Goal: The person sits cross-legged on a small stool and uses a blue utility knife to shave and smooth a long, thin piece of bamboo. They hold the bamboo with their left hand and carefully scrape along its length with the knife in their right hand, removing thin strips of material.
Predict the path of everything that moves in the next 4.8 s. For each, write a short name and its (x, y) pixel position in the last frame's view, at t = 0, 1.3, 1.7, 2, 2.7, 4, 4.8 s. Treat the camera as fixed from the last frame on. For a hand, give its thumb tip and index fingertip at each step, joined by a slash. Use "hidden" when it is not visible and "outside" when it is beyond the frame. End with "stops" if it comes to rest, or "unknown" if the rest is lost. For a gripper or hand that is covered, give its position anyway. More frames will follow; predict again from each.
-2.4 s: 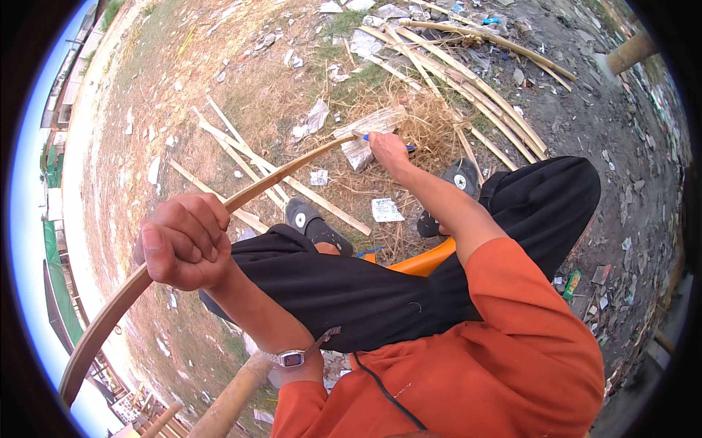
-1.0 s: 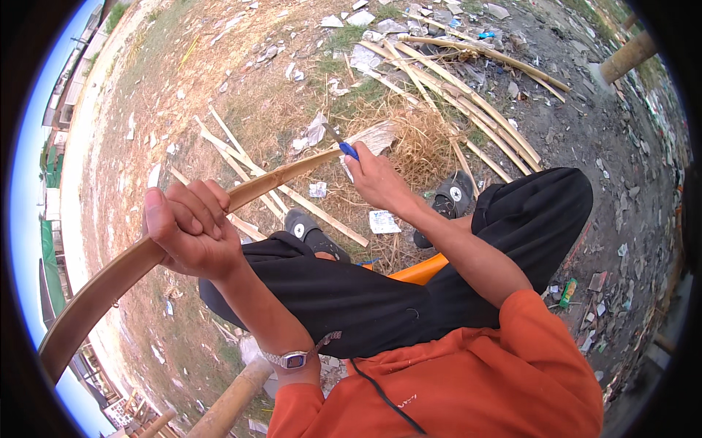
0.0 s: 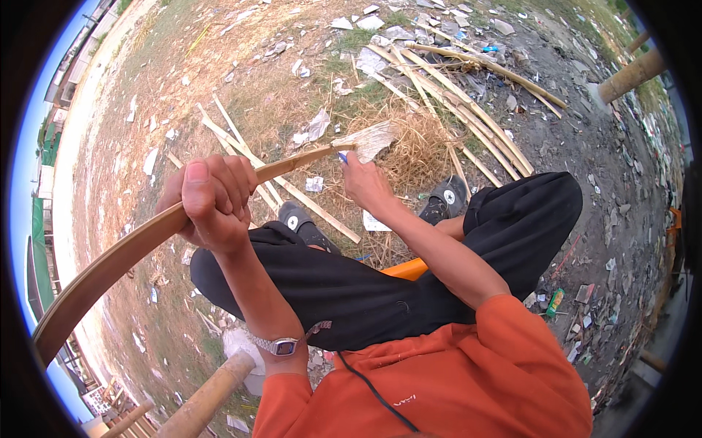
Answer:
blue utility knife: (343, 159) (340, 158) (361, 163) (359, 166) (351, 163) (354, 163) (335, 160)
left hand: (192, 168)/(217, 212) (186, 172)/(206, 211) (192, 170)/(209, 213) (180, 170)/(204, 212) (189, 183)/(209, 219) (186, 181)/(204, 219) (185, 173)/(204, 216)
right hand: (347, 169)/(353, 167) (350, 170)/(352, 166) (359, 167)/(366, 166) (356, 172)/(364, 176) (351, 159)/(357, 182) (354, 157)/(357, 181) (339, 160)/(342, 181)

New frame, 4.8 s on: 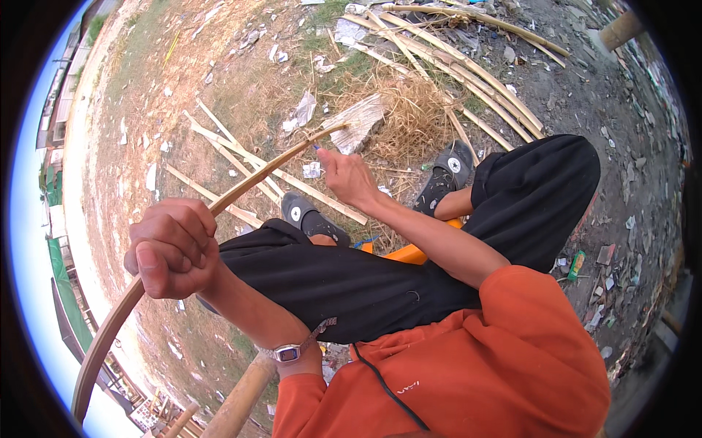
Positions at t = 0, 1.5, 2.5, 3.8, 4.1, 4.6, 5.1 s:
long thin bamboo strip: (223, 201) (168, 269) (167, 271) (213, 202) (209, 203) (211, 208) (220, 210)
blue utility knife: (320, 150) (308, 166) (349, 154) (335, 150) (330, 142) (355, 139) (335, 146)
left hand: (138, 246)/(176, 268) (172, 236)/(197, 259) (172, 241)/(203, 257) (121, 214)/(160, 247) (121, 218)/(160, 250) (121, 230)/(163, 260) (125, 251)/(169, 274)
right hand: (323, 151)/(332, 171) (314, 169)/(323, 188) (350, 146)/(358, 164) (335, 147)/(341, 167) (330, 141)/(340, 162) (355, 136)/(359, 156) (339, 144)/(349, 167)

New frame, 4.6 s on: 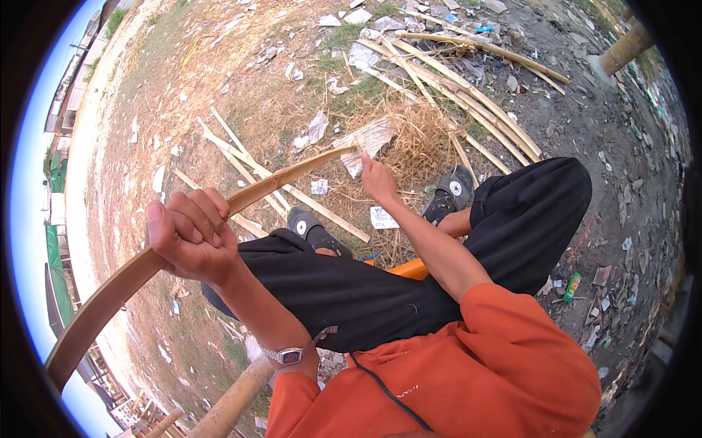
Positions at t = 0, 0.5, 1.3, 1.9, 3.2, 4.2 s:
long thin bamboo strip: (240, 198) (249, 201) (253, 202) (261, 202) (259, 199) (270, 211)
blue utility knife: (364, 158) (347, 163) (351, 163) (359, 164) (380, 172) (453, 264)
left hand: (150, 206)/(185, 241) (154, 222)/(190, 255) (158, 224)/(196, 256) (173, 223)/(204, 255) (166, 219)/(200, 253) (189, 236)/(210, 263)
right hand: (365, 155)/(367, 175) (351, 161)/(358, 184) (357, 164)/(361, 183) (361, 162)/(367, 179) (381, 170)/(384, 186) (467, 263)/(440, 281)

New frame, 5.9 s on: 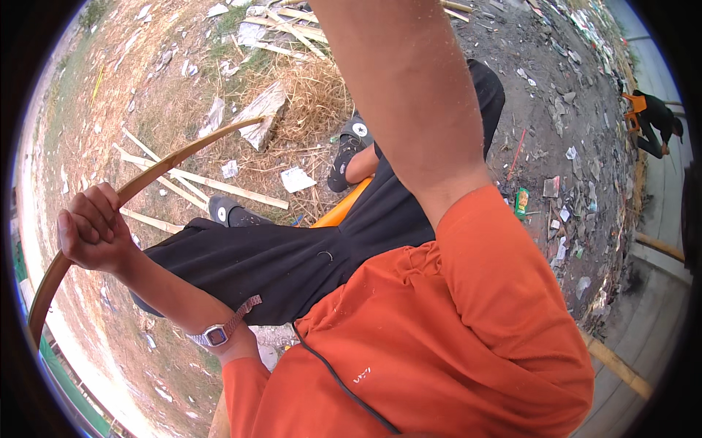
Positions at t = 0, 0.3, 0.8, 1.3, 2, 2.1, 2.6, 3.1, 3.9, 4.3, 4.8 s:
long thin bamboo strip: (134, 186) (124, 194) (120, 193) (118, 189) (119, 177) (119, 175) (120, 174) (122, 179) (120, 181) (116, 183) (123, 182)
blue utility knife: hidden hidden hidden (228, 134) (246, 136) (259, 133) (263, 134) (268, 128) (282, 125) (248, 136) (228, 141)
left hand: (63, 215)/(88, 243) (67, 222)/(95, 249) (66, 220)/(95, 247) (70, 222)/(101, 248) (66, 221)/(97, 248) (65, 220)/(96, 248) (63, 217)/(95, 243) (70, 230)/(100, 253) (58, 222)/(90, 244) (58, 222)/(89, 244) (90, 229)/(106, 253)

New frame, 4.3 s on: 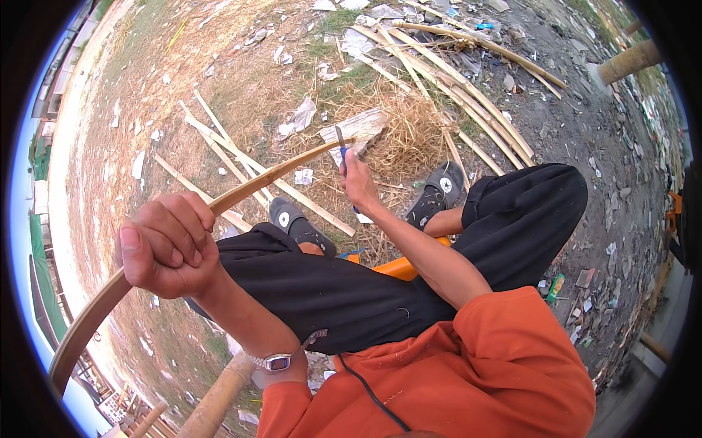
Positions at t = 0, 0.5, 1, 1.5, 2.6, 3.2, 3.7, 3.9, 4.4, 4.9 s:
long thin bamboo strip: (224, 203) (252, 222) (263, 223) (259, 214) (236, 173) (235, 180) (234, 183) (232, 187) (237, 187) (233, 181)
blue utility knife: (343, 159) (333, 166) (331, 177) (337, 169) (338, 151) (336, 156) (330, 160) (341, 159) (350, 163) (343, 166)
left hand: (123, 231)/(168, 265) (199, 282)/(202, 291) (204, 281)/(207, 291) (196, 262)/(199, 275) (135, 193)/(173, 220) (141, 207)/(171, 219) (150, 184)/(169, 216) (150, 186)/(167, 216) (151, 186)/(170, 220) (147, 182)/(167, 216)
right hand: (349, 153)/(344, 175) (334, 167)/(343, 188) (338, 177)/(346, 198) (340, 170)/(346, 192) (339, 153)/(342, 179) (333, 162)/(338, 181) (337, 158)/(339, 179) (343, 155)/(347, 181) (349, 160)/(353, 182) (348, 166)/(352, 190)

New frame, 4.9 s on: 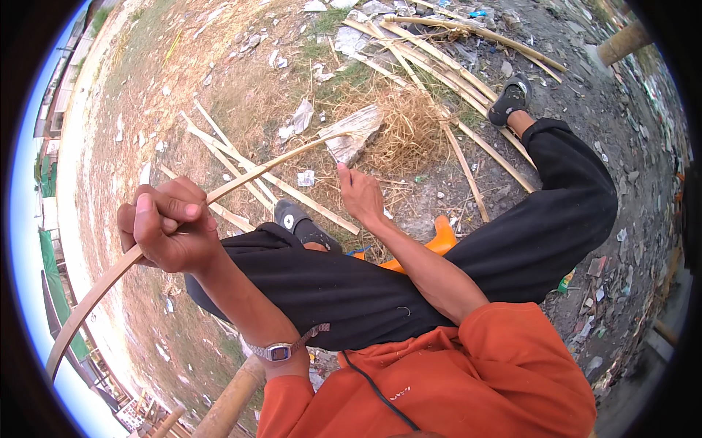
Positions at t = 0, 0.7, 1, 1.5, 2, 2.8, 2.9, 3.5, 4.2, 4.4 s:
blue utility knife: (340, 166) (335, 159) (331, 159) (337, 155) (343, 151) (359, 146) (343, 146) (348, 144) (385, 126) (373, 130)
left hand: (140, 201)/(161, 230) (150, 212)/(167, 234) (153, 210)/(170, 234) (152, 205)/(167, 234) (148, 200)/(165, 231) (143, 207)/(163, 235) (140, 209)/(161, 237) (141, 206)/(157, 234) (136, 199)/(154, 227) (138, 189)/(157, 217)
right hand: (344, 166)/(351, 189) (336, 158)/(343, 183) (335, 158)/(341, 182) (342, 155)/(348, 180) (343, 150)/(347, 171) (359, 145)/(361, 165) (347, 146)/(348, 170) (351, 143)/(357, 163) (365, 131)/(380, 129) (371, 124)/(382, 137)

